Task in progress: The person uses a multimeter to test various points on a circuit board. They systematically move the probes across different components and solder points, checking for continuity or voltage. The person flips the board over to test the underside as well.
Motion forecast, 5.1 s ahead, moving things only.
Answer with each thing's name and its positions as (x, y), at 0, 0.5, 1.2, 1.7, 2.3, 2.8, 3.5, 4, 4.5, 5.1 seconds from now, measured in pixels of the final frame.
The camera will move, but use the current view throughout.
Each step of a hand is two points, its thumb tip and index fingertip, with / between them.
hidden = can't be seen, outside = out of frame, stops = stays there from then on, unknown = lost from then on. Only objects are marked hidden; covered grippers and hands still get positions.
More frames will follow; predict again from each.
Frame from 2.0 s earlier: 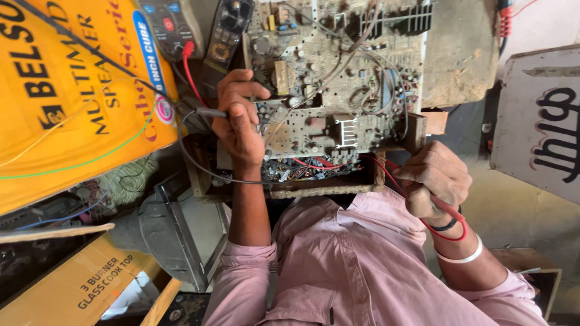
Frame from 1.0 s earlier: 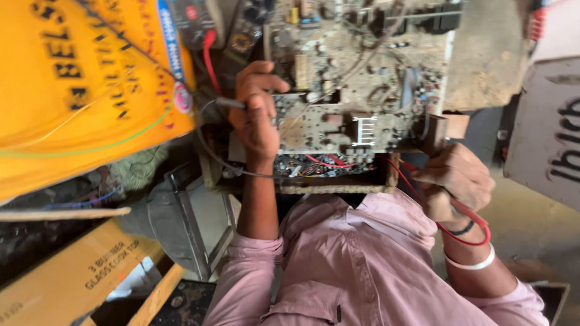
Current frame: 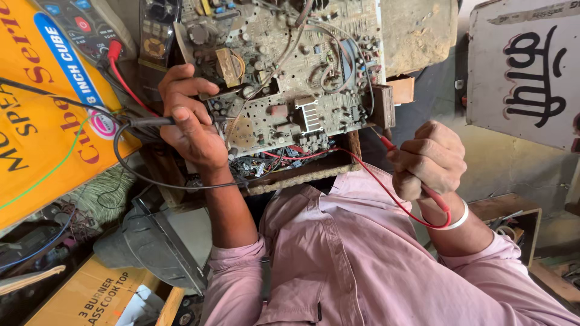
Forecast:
red multimeter probe: (412, 171) (405, 159) (399, 152) (399, 153) (393, 148) (399, 150) (388, 137) (380, 130) stops
right hand: (396, 152)/(394, 152) (388, 144)/(385, 139) (384, 140)/(379, 132) (383, 140)/(379, 130) (379, 140)/(378, 133) (385, 141)/(382, 132) (376, 125)/(367, 122) (367, 121)/(360, 116) stops

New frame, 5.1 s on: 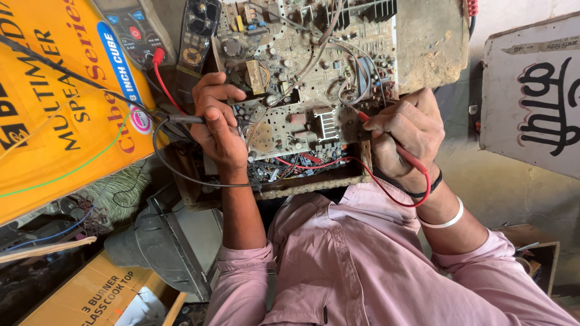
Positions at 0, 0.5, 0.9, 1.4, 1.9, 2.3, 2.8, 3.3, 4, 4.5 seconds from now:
red multimeter probe: (392, 142) (393, 138) (401, 138) (411, 104) (434, 118) (466, 81) (394, 110) (394, 60) (459, 92) (418, 107)
gray ribbon cable: (365, 91) (365, 91) (365, 91) (365, 91) (365, 91) (365, 91) (359, 87) (349, 43) (363, 73) (363, 73)
right hand: (381, 131)/(373, 127) (385, 127)/(374, 122) (391, 124)/(381, 121) (399, 88)/(388, 88) (417, 93)/(408, 93) (479, 77)/(448, 47) (368, 111)/(363, 88) (359, 45)/(367, 33) (426, 75)/(429, 58) (381, 104)/(382, 86)

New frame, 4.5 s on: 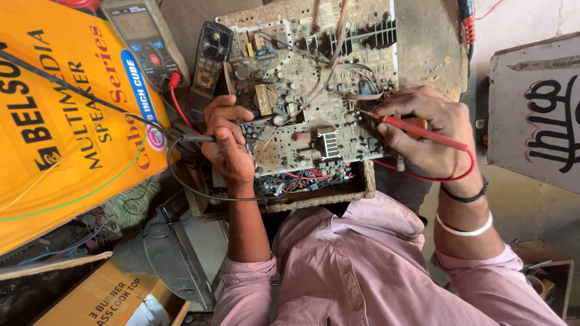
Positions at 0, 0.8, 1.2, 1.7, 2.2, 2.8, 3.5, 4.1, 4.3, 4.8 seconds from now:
red multimeter probe: (418, 131) (416, 139) (411, 136) (410, 138) (467, 109) (455, 114) (457, 114) (454, 119) (452, 117) (459, 101)
right hand: (382, 127)/(384, 111) (387, 125)/(389, 124) (381, 129)/(382, 123) (382, 127)/(383, 123) (438, 93)/(438, 91) (421, 104)/(423, 100) (422, 109)/(426, 108) (414, 114)/(416, 108) (411, 114)/(415, 107) (425, 91)/(424, 88)

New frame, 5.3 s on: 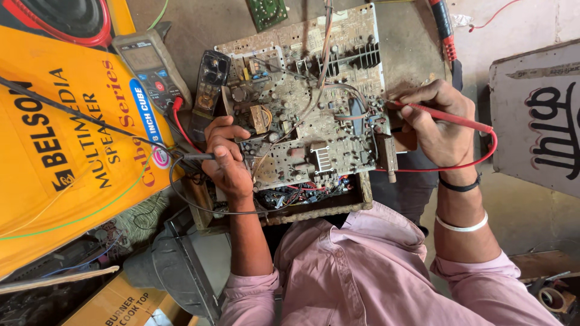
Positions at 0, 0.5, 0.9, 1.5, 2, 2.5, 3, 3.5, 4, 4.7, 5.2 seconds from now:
red multimeter probe: (440, 115) (446, 118) (428, 110) (424, 114) (429, 111) (403, 103) (397, 103) (411, 106) (361, 139) stops
right hand: (410, 105)/(408, 107) (414, 111)/(411, 107) (398, 104)/(397, 99) (394, 104)/(394, 99) (397, 106)/(395, 102) (369, 94)/(373, 86) (362, 98)/(366, 89) (373, 97)/(379, 92) (332, 132)/(334, 120) stops

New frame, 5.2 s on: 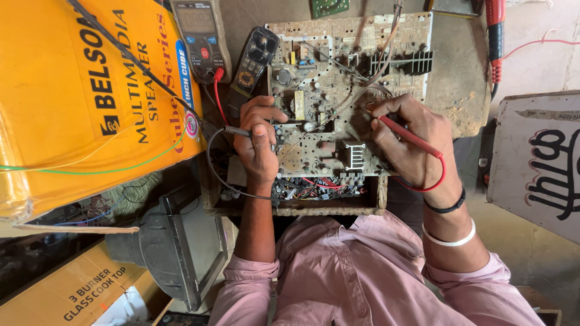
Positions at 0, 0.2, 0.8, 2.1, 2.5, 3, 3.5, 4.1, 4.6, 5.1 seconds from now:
red multimeter probe: (406, 134) (405, 135) (499, 170) (432, 181) (430, 178) (444, 172) (433, 169) (490, 167) (480, 159) (470, 159)
black multimeter probe: (244, 133) (245, 133) (245, 130) (244, 130) (243, 130) (246, 129) (239, 128) (234, 127) (237, 128) (237, 132)
right hand: (377, 123)/(381, 114) (378, 124)/(383, 116) (468, 149)/(470, 152) (408, 161)/(413, 158) (406, 159)/(411, 156) (411, 153)/(417, 147) (409, 159)/(418, 149) (451, 148)/(453, 146) (446, 144)/(451, 142) (440, 143)/(444, 142)

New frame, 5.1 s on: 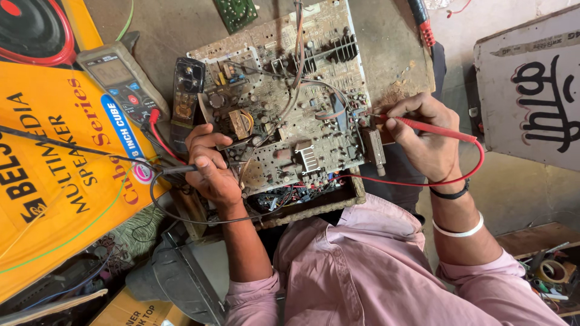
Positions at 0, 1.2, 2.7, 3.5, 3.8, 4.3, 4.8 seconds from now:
red multimeter probe: (425, 127) (430, 121) (423, 126) (431, 123) (427, 125) (427, 124) (425, 114)
right hand: (392, 119)/(396, 117) (393, 109)/(398, 112) (390, 114)/(395, 117) (400, 109)/(403, 115) (393, 113)/(399, 116) (391, 111)/(396, 110) (391, 106)/(394, 104)

